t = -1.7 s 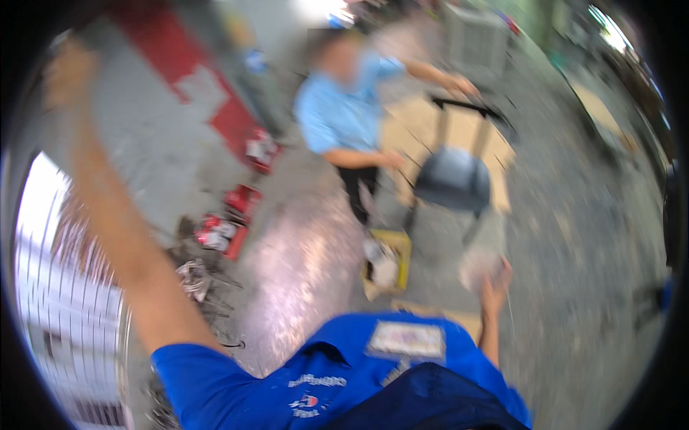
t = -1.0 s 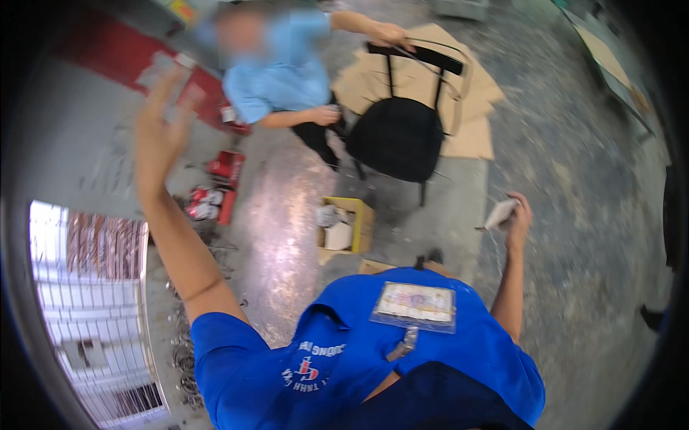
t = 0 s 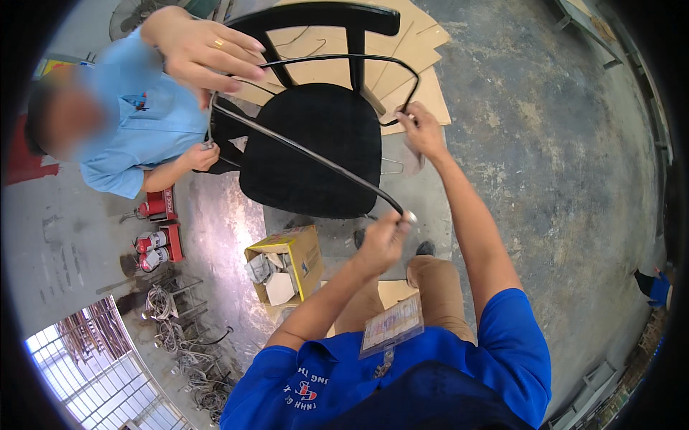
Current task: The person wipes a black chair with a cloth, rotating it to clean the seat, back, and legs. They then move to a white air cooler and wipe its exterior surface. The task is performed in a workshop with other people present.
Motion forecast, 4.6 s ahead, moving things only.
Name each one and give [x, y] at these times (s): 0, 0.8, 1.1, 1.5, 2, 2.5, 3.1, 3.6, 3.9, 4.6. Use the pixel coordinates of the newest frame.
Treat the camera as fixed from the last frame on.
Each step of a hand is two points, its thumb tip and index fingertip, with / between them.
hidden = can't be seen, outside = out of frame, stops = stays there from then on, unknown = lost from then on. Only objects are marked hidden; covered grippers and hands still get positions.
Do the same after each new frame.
grey wiping cloth: [415, 150] [367, 143] [334, 137] [327, 129] [321, 121] [324, 132] [318, 140] [348, 200] [355, 209] [360, 228]
bent black wire hanger: [291, 140] [414, 159] [323, 142] [358, 128] [282, 162] [242, 182] [240, 204] [242, 202] [247, 220] [236, 227]
left hand: [404, 220]/[406, 220] [407, 180]/[405, 177] [395, 174]/[391, 171] [385, 168]/[382, 164] [380, 169]/[377, 164] [375, 173]/[371, 167] [374, 179]/[369, 172] [367, 192]/[365, 184] [381, 199]/[368, 186] [383, 199]/[378, 193]
right hand: [402, 117]/[404, 110] [358, 116]/[349, 121] [330, 112]/[325, 114] [334, 102]/[326, 106] [331, 95]/[325, 96] [329, 105]/[322, 101] [322, 113]/[315, 106] [333, 182]/[324, 181] [338, 191]/[331, 189] [343, 208]/[335, 209]

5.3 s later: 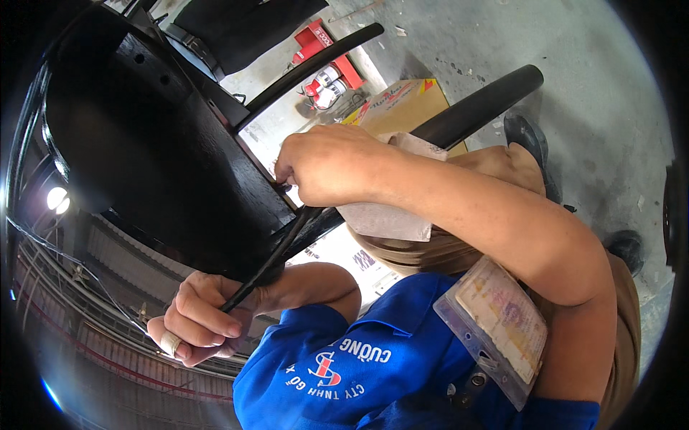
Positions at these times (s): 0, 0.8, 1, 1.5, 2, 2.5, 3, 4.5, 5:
black wooden chair: [156, 156] [156, 156] [156, 156] [156, 156] [204, 175] [185, 259] [200, 330] [304, 337] [292, 336]
grey wiping cloth: [390, 213] [374, 216] [231, 369] [204, 327] [174, 371] hidden hidden [273, 306] [266, 299]
bent black wire hanger: [140, 326] [132, 306] [136, 264] [127, 223] [93, 223] [76, 319] [111, 367] [271, 315] [260, 307]
bent dark wire hanger: [90, 163] [90, 163] [90, 163] [143, 174] [136, 164] [111, 236] [147, 313] [289, 340] [288, 336]
left hand: [182, 369]/[187, 355] [178, 316]/[184, 294] [182, 297]/[186, 278] [157, 159]/[153, 155] [143, 155]/[148, 147] [128, 231]/[129, 222] [154, 305]/[155, 297] [292, 347]/[295, 347] [275, 344]/[278, 344]
right hand: [307, 175]/[295, 179] [221, 145]/[227, 105] [158, 302]/[140, 272] [145, 264]/[161, 260] [110, 298]/[122, 301] [108, 397]/[122, 413] [132, 415]/[139, 422] [269, 310]/[271, 306] [260, 302]/[263, 299]

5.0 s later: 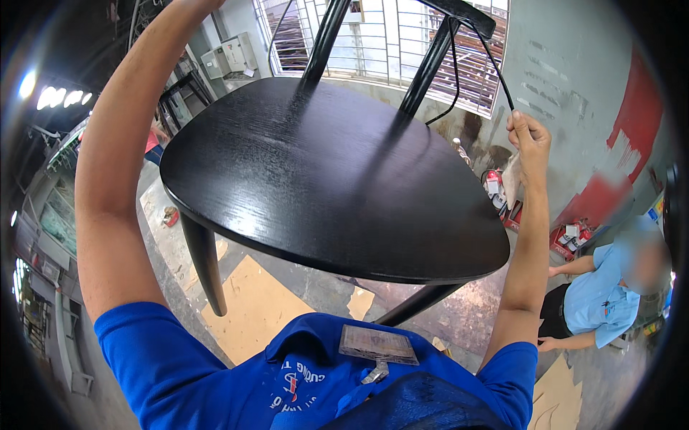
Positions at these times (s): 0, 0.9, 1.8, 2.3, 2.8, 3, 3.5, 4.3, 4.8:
black wooden chair: [334, 177] [378, 157] [512, 267] [487, 221] [442, 175] [442, 143] [266, 26] hidden hidden
grey wiping cloth: [511, 181] [531, 207] hidden hidden [553, 305] [549, 282] [561, 215] [612, 103] hidden
bent black wire hanger: [487, 52] [506, 75] [596, 199] [591, 183] [586, 158] [573, 138] [495, 9] outside outside
bent dark wire hanger: [280, 21] [331, 5] outside outside outside stops
left hand: outside [296, 10]/outside unknown
right hand: [515, 111]/[508, 129] [537, 144]/[531, 158] [583, 293]/[579, 299] [586, 267]/[579, 275] [584, 251]/[578, 258] [578, 220]/[573, 230] [563, 95]/[563, 118] unknown

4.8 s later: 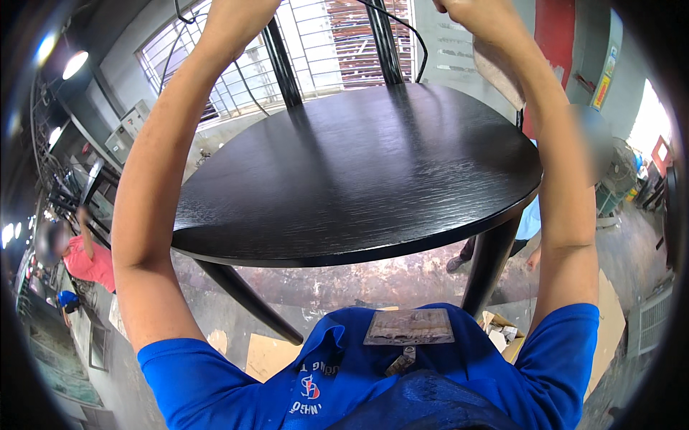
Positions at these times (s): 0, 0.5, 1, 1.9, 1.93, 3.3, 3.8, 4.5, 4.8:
black wooden chair: [361, 177] [327, 189] [333, 168] [307, 167] [305, 169] [304, 171] [260, 169] [208, 211] [199, 205]
grey wiping cloth: [497, 73] [484, 107] [460, 112] [448, 116] [448, 116] hidden [270, 296] [237, 316] [228, 315]
bent black wire hanger: [409, 30] [389, 8] [370, 4] [371, 26] [372, 25] [224, 34] stops
left hand: outside outside outside [197, 43]/[206, 41] [192, 48]/[201, 45] [227, 254]/[221, 250] [273, 221]/[281, 208] [239, 249]/[255, 239] [247, 317]/[264, 292]
right hand: outside/[443, 11] [426, 21]/[448, 44] [425, 32]/[444, 52] [416, 43]/[431, 50] [415, 42]/[430, 49] unknown

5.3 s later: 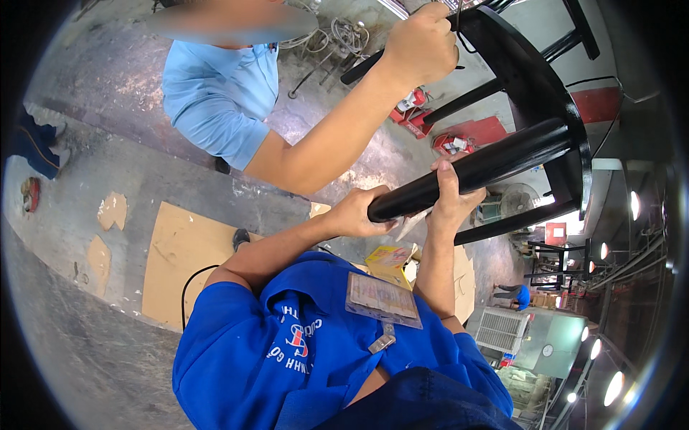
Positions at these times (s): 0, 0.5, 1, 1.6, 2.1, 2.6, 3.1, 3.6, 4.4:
black wooden chair: [544, 113] [545, 104] [544, 97] [544, 88] [532, 82] [517, 63] [521, 68] [539, 91] [443, 25]
grey wiping cloth: [411, 224] [409, 211] [403, 201] [393, 186] [383, 189] [382, 195] [377, 193] [386, 209] hidden
left hand: [392, 227]/[392, 205] [394, 217]/[394, 195] [389, 212]/[389, 193] [382, 199]/[383, 181] [371, 203]/[368, 183] [374, 204]/[369, 183] [370, 205]/[368, 184] [380, 218]/[375, 196] [335, 180]/[324, 162]
right hand: [441, 163]/[448, 161] [441, 147]/[452, 147] [433, 139]/[442, 141] [424, 116]/[432, 122] [408, 126]/[419, 127] [408, 133]/[425, 125] [399, 135]/[429, 125] [406, 165]/[430, 150] [344, 146]/[354, 132]

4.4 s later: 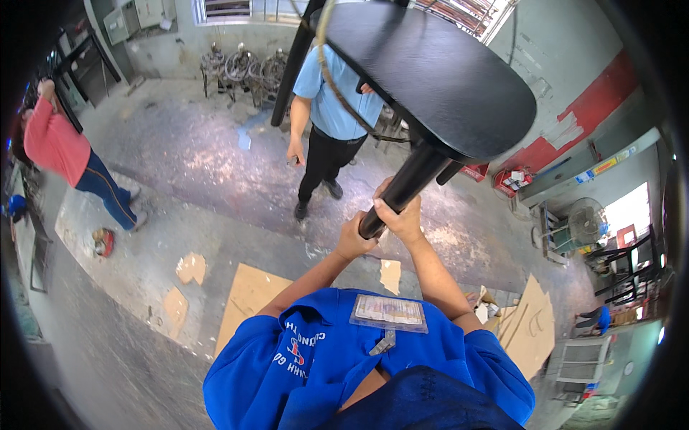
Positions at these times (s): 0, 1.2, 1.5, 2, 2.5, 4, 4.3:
black wooden chair: [431, 77] [429, 62] [419, 78] [401, 68] [387, 47] [344, 41] [344, 41]
grey wiping cloth: hidden [470, 213] [458, 213] [450, 207] [437, 222] [277, 260] [275, 269]
left hand: [382, 231]/[371, 218] [333, 201]/[306, 190] [319, 202]/[302, 198] [299, 192]/[284, 192] [288, 236]/[261, 235] [248, 257]/[261, 254] [268, 270]/[275, 251]
right hand: [375, 202]/[381, 189] [463, 171]/[472, 168] [458, 177]/[463, 178] [448, 167]/[453, 168] [442, 184]/[450, 174] [290, 256]/[291, 239] [283, 264]/[286, 245]

